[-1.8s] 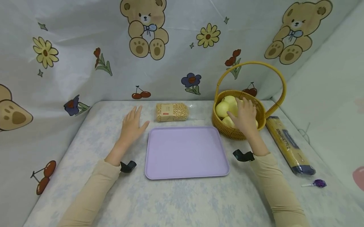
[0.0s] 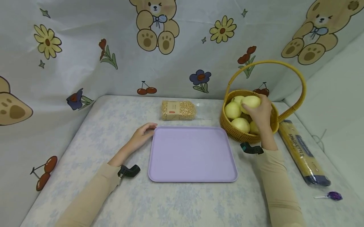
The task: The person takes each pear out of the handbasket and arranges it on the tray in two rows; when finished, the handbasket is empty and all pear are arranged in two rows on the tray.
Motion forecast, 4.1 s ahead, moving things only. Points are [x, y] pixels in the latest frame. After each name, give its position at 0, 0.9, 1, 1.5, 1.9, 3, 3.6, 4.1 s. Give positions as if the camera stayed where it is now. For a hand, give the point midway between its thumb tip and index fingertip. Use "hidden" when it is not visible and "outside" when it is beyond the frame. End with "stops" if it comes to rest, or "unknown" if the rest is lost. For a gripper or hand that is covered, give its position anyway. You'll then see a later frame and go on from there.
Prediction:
pale yellow pear: [251, 104] [178, 134] [175, 136] [172, 135] [173, 134] stops
right hand: [253, 99] [178, 133] [174, 135] [171, 135] [174, 134] [215, 110] [235, 103] [232, 109]

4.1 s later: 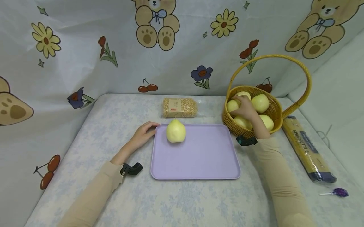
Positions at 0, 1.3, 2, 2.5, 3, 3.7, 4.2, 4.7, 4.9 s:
pale yellow pear: [233, 107] [219, 107] [198, 129] [198, 130] stops
right hand: [234, 105] [220, 106] [198, 127] [198, 129] [196, 130] [197, 128] [202, 120] [242, 106] [245, 114]

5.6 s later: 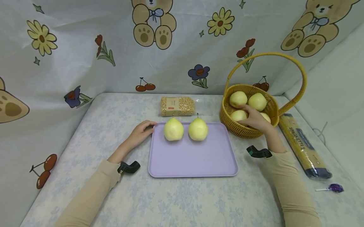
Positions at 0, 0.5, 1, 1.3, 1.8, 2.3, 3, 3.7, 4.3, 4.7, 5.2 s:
pale yellow pear: [239, 117] [238, 117] [241, 110] [236, 110] [222, 127] [216, 129] stops
pale yellow pear: [264, 119] [264, 119] [264, 119] [264, 119] [264, 119] [264, 119] [264, 119] [264, 119] [264, 119] [264, 119] [257, 120]
right hand: [240, 114] [238, 115] [242, 108] [237, 107] [222, 127] [218, 128] [216, 129] [216, 129] [232, 111] [256, 105] [256, 115]

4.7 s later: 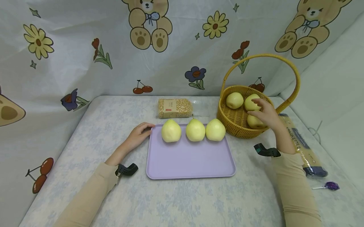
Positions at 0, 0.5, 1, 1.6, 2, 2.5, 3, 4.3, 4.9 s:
pale yellow pear: [256, 120] [252, 119] [249, 119] [247, 109] [223, 114] [188, 143] [175, 160] [171, 160] [171, 160]
right hand: [252, 106] [252, 115] [249, 116] [246, 105] [224, 111] [187, 142] [172, 160] [169, 161] [173, 152]

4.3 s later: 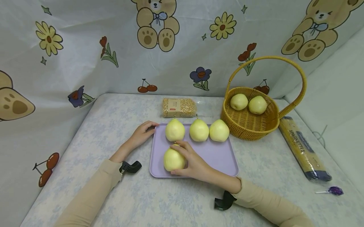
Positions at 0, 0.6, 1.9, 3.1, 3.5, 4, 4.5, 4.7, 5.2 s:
pale yellow pear: [239, 102] [239, 102] [239, 102] [237, 105] [236, 105] [239, 100] [226, 116] [216, 129] [202, 157]
right hand: [173, 160] [177, 151] [242, 87] [239, 101] [239, 101] [243, 95] [228, 113] [217, 127] [202, 156]

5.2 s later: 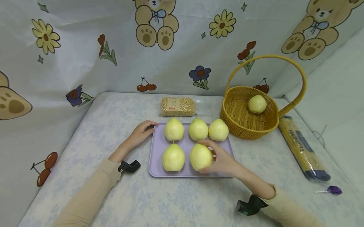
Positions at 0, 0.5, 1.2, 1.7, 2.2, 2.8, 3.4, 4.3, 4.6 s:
right hand: [201, 156] [199, 156] [199, 155] [200, 155] [226, 118] [256, 84] [259, 93] [257, 101] [256, 97]

